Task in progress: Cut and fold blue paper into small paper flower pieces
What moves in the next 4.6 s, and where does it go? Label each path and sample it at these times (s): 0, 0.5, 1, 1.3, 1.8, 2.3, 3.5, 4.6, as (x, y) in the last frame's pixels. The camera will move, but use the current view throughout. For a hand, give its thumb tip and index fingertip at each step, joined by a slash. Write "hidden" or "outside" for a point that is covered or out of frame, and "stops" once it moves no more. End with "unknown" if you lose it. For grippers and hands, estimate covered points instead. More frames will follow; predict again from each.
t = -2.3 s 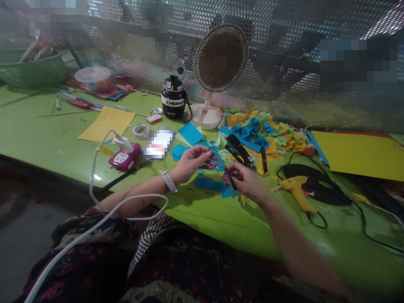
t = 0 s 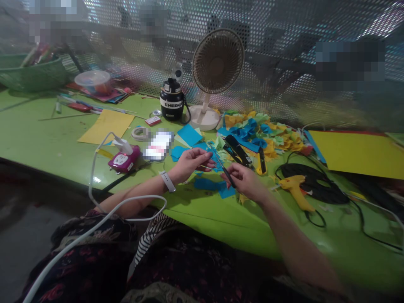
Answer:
black-handled scissors: (227, 173) (227, 173) (228, 172) (228, 173) (231, 164) (231, 162) hidden hidden
small blue paper flower piece: (213, 157) (214, 157) (212, 156) (212, 155) (210, 153) (211, 157) (218, 162) (217, 168)
left hand: (213, 153)/(208, 157) (214, 154)/(208, 158) (212, 152)/(208, 156) (212, 152)/(207, 156) (208, 148)/(206, 153) (210, 157)/(210, 152) (216, 167)/(211, 163) (211, 167)/(211, 161)
right hand: (217, 176)/(229, 177) (218, 177)/(229, 177) (219, 176)/(230, 178) (219, 176)/(231, 178) (224, 168)/(233, 170) (229, 167)/(233, 167) (223, 162)/(226, 166) (221, 168)/(223, 171)

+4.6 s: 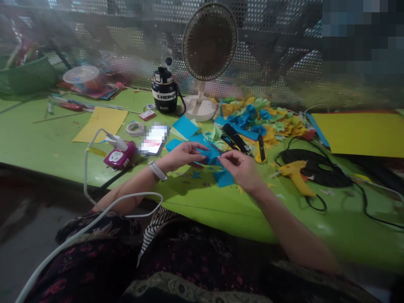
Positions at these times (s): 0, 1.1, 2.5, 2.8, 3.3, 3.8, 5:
black stapler: (235, 138) (235, 138) (235, 138) (235, 138) (235, 138) (235, 138) (244, 146)
small blue paper flower piece: (213, 158) (215, 161) (215, 159) (214, 158) (206, 154) (202, 140) (205, 157)
blue paper scrap: (224, 178) (224, 178) (224, 178) (224, 178) (224, 178) (223, 151) (213, 144)
left hand: (208, 158)/(208, 152) (211, 162)/(212, 160) (212, 161)/(208, 159) (212, 162)/(206, 160) (208, 157)/(202, 155) (203, 142)/(196, 141) (208, 160)/(202, 159)
right hand: (217, 158)/(220, 162) (218, 160)/(222, 164) (216, 160)/(220, 154) (216, 160)/(220, 155) (220, 168)/(223, 162) (223, 149)/(231, 152) (248, 152)/(248, 144)

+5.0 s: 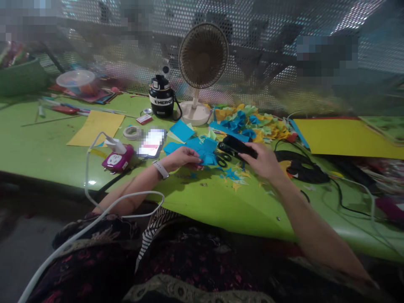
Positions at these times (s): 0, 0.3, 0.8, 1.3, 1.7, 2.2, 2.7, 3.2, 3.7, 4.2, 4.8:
black stapler: (237, 148) (223, 177) (224, 174) (225, 174) (219, 173) stops
small blue paper flower piece: (201, 158) (202, 164) (206, 170) stops
left hand: (205, 161)/(199, 160) (204, 162)/(199, 161) (208, 174)/(203, 171) (207, 172)/(200, 168) stops
right hand: (240, 154)/(240, 146) (231, 180)/(226, 173) (228, 178)/(224, 171) (203, 141)/(203, 144) (193, 148)/(197, 147) (191, 149)/(197, 147) stops

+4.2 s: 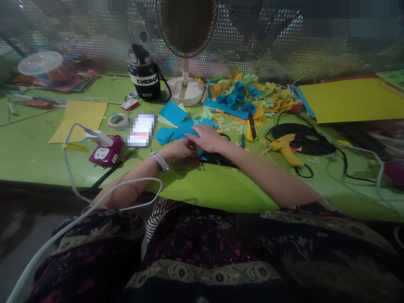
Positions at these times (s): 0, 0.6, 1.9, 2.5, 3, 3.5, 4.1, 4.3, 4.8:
black stapler: (218, 158) (218, 158) (218, 158) (215, 159) (213, 159) (214, 159) (218, 153) (218, 153) (224, 142)
small blue paper flower piece: (201, 155) (201, 155) (201, 155) (200, 157) (200, 157) (200, 157) (202, 150) (204, 151) (204, 146)
left hand: (202, 156)/(200, 151) (202, 156)/(200, 151) (202, 157)/(200, 151) (223, 126)/(218, 127) (238, 143)/(225, 148) (233, 138)/(235, 134) (201, 155)/(202, 151) (204, 157)/(205, 151) (203, 150)/(203, 143)

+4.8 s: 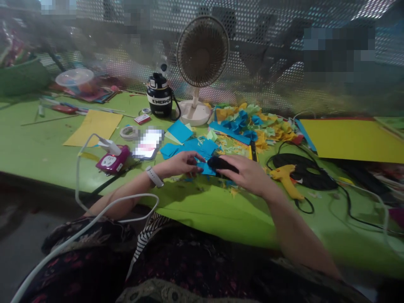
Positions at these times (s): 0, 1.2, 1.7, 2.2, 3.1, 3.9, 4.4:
black-handled scissors: (222, 159) (222, 159) (222, 159) (222, 159) (222, 159) (223, 162) (234, 161)
black stapler: (223, 167) (232, 139) stops
small blue paper flower piece: (205, 167) (207, 156) (209, 160) (209, 160) hidden hidden hidden
left hand: (203, 170)/(204, 163) (205, 157)/(201, 159) (206, 159)/(201, 162) (206, 159)/(200, 162) (204, 159)/(196, 158) (201, 152)/(194, 151) (198, 147)/(195, 148)
right hand: (220, 169)/(216, 160) (212, 162)/(207, 157) (212, 163)/(207, 161) (212, 164)/(207, 162) (233, 154)/(231, 153) (226, 169)/(228, 164) (241, 168)/(245, 166)

